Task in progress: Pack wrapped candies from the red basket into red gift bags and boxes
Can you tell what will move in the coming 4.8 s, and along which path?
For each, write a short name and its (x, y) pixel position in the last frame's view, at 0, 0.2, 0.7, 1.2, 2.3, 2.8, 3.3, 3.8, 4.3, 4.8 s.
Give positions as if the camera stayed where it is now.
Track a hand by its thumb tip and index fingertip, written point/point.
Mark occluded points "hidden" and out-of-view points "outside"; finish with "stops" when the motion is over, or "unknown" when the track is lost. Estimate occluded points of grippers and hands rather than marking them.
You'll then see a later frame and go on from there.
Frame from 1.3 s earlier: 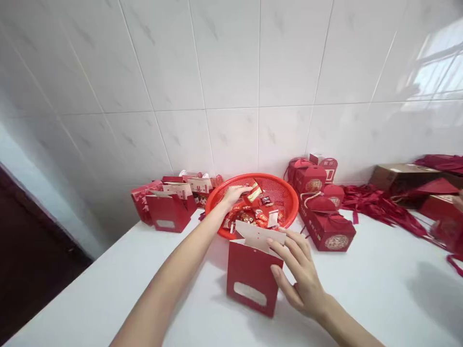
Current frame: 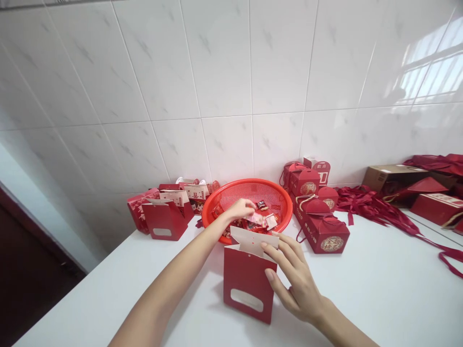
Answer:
red gift bag with window: (250, 277) (250, 276) (250, 275) (270, 277) (267, 294) (267, 293) (265, 292) (269, 286) stops
handful of wrapped candies: (252, 214) (255, 218) (255, 221) (259, 204) (258, 256) (274, 269) stops
left hand: (253, 213)/(256, 212) (255, 228)/(254, 223) (254, 230)/(251, 225) (259, 206)/(259, 196) (261, 256)/(284, 235) (269, 271)/(291, 242) (248, 264)/(257, 262) (231, 231)/(232, 232) (237, 211)/(242, 210) (233, 210)/(233, 210)
right hand: (272, 267)/(262, 247) (273, 267)/(263, 246) (280, 265)/(267, 243) (296, 233)/(285, 240) (283, 264)/(288, 262) (283, 261)/(288, 260) (284, 268)/(287, 269) (289, 265)/(293, 268) stops

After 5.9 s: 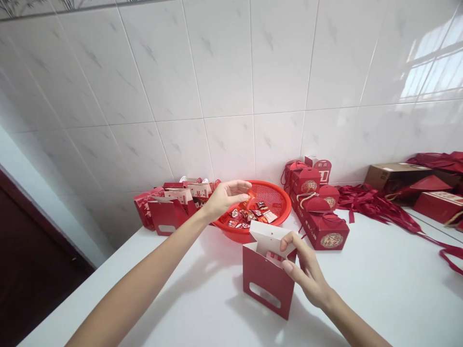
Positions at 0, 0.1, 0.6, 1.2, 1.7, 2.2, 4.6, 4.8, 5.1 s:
red gift bag with window: (268, 275) (269, 275) (268, 275) (258, 269) (260, 271) (264, 274) (344, 204) stops
small red-orange wrapped candy: (250, 200) (259, 208) hidden hidden hidden hidden hidden hidden hidden
left hand: (250, 197)/(251, 188) (259, 208)/(261, 199) (259, 258)/(264, 216) (242, 250)/(250, 240) (245, 260)/(253, 254) (243, 257)/(251, 262) unknown
right hand: (283, 257)/(283, 256) (284, 256)/(284, 255) (283, 255)/(284, 256) (276, 246)/(275, 247) (279, 252)/(275, 246) (280, 246)/(279, 253) (267, 266)/(255, 267) (265, 271)/(254, 273) (267, 266)/(255, 267)

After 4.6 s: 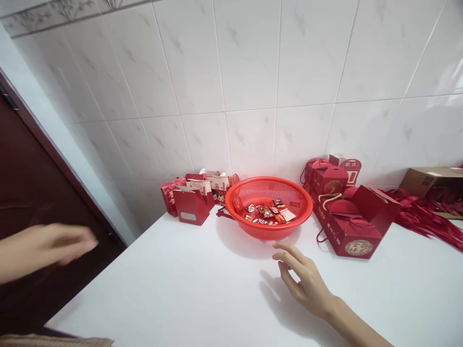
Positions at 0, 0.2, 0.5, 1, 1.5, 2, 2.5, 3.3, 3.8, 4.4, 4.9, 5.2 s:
red gift bag with window: (191, 206) (191, 206) (190, 208) (246, 271) (296, 263) (298, 256) stops
handful of red wrapped candies: hidden hidden hidden hidden hidden hidden hidden (262, 200) (259, 201) (256, 202) (253, 198) (266, 208)
right hand: (286, 263)/(274, 262) (284, 268)/(271, 268) (285, 263)/(273, 262) (287, 277)/(280, 248) (315, 253)/(309, 253) (313, 235)/(306, 230) stops

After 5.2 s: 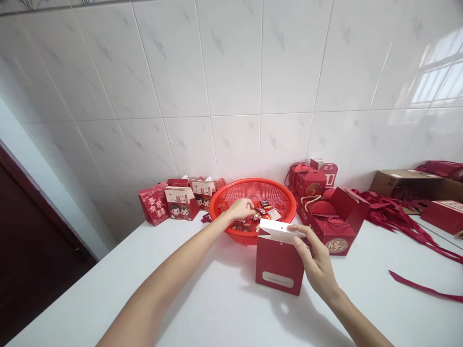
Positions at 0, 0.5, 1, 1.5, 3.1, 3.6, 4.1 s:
red gift bag with window: (280, 259) (280, 260) (289, 261) (294, 258) (293, 257) stops
handful of red wrapped candies: (252, 213) (252, 218) (260, 218) (254, 220) hidden hidden hidden
left hand: (255, 212)/(254, 211) (248, 227)/(250, 224) (260, 222)/(269, 216) (257, 225)/(256, 222) unknown
right hand: (295, 236)/(287, 231) (295, 237)/(288, 232) (306, 235)/(301, 230) (310, 231)/(306, 227) (309, 231)/(303, 227) (307, 231)/(302, 226) (304, 233)/(299, 226)

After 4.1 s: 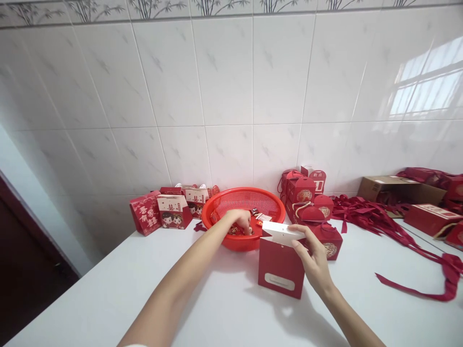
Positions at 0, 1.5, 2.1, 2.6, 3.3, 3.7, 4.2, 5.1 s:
red gift bag with window: (281, 262) (279, 265) (279, 265) (278, 265) (278, 262) (276, 260) (275, 259) (336, 213)
right hand: (294, 239)/(289, 232) (289, 237)/(286, 227) (289, 237)/(284, 229) (290, 235)/(284, 229) (294, 235)/(291, 222) (282, 241)/(280, 236) (286, 242)/(289, 250) (342, 212)/(347, 218)

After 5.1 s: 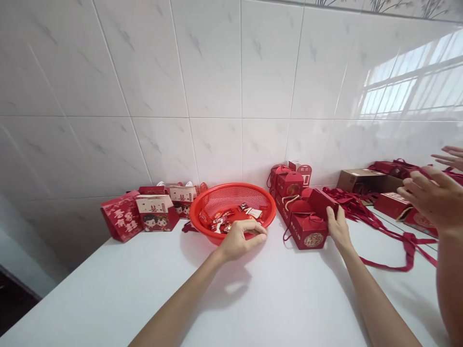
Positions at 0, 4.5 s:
red gift bag with gold characters: (123, 217) (147, 254)
left hand: (267, 237)/(267, 240) (150, 212)/(162, 212)

